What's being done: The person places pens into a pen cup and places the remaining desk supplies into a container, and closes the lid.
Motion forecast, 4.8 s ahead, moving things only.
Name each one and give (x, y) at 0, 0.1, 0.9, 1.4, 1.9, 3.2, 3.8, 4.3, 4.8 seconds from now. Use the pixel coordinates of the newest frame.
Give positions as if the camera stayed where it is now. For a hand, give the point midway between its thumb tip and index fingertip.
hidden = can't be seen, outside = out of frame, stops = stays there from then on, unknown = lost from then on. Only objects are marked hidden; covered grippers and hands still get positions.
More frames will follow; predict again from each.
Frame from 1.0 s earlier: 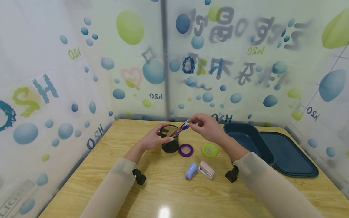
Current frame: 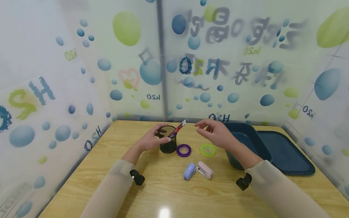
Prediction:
light blue mini stapler: (190, 171) (190, 171) (190, 171) (190, 171) (190, 171) (191, 170) (188, 170) (193, 159) (217, 151)
left hand: (166, 131) (166, 131) (159, 130) (159, 140) (177, 158) (189, 170) (184, 170) (189, 160) (214, 151)
right hand: (194, 129) (198, 131) (234, 141) (255, 145) (263, 151) (260, 151) stops

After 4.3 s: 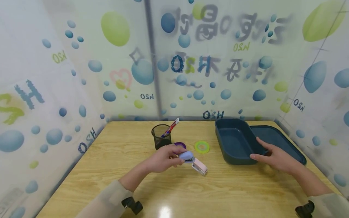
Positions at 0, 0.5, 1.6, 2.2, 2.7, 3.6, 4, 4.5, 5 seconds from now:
light blue mini stapler: (187, 157) (210, 147) (235, 142) (230, 150) stops
left hand: (183, 158) (206, 148) (231, 142) (227, 139) (218, 143) (195, 165) (193, 166) (194, 167) (199, 162)

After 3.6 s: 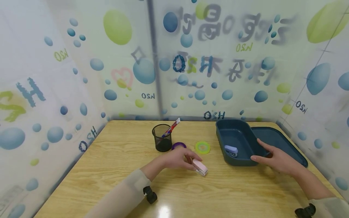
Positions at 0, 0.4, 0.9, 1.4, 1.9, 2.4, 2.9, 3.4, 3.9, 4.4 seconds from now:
pink mini stapler: (200, 167) (199, 168) (199, 168) (204, 164) (215, 153) (231, 143) (235, 142) (235, 143) (227, 135) (227, 135)
left hand: (196, 166) (194, 167) (194, 168) (199, 163) (211, 152) (226, 142) (232, 141) (231, 140) (222, 137) (204, 141)

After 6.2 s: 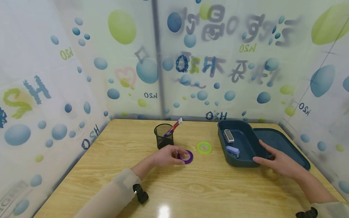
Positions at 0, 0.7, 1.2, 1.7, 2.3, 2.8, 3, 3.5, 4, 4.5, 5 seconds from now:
purple tape roll: (185, 156) (188, 157) (188, 157) (188, 157) (200, 153) (222, 143) (228, 141) (237, 138) (243, 140) (241, 149) (241, 149)
left hand: (183, 159) (185, 156) (187, 157) (187, 157) (199, 154) (220, 144) (227, 142) (235, 139) (242, 141) (240, 136) (218, 135)

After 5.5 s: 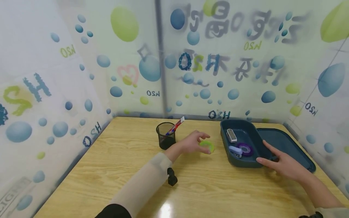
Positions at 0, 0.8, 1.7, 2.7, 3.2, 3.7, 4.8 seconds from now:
lime green tape roll: (207, 147) (207, 147) (207, 147) (216, 134) (232, 132) (246, 137) (252, 154)
left hand: (207, 144) (205, 147) (205, 148) (215, 134) (231, 133) (246, 138) (253, 140)

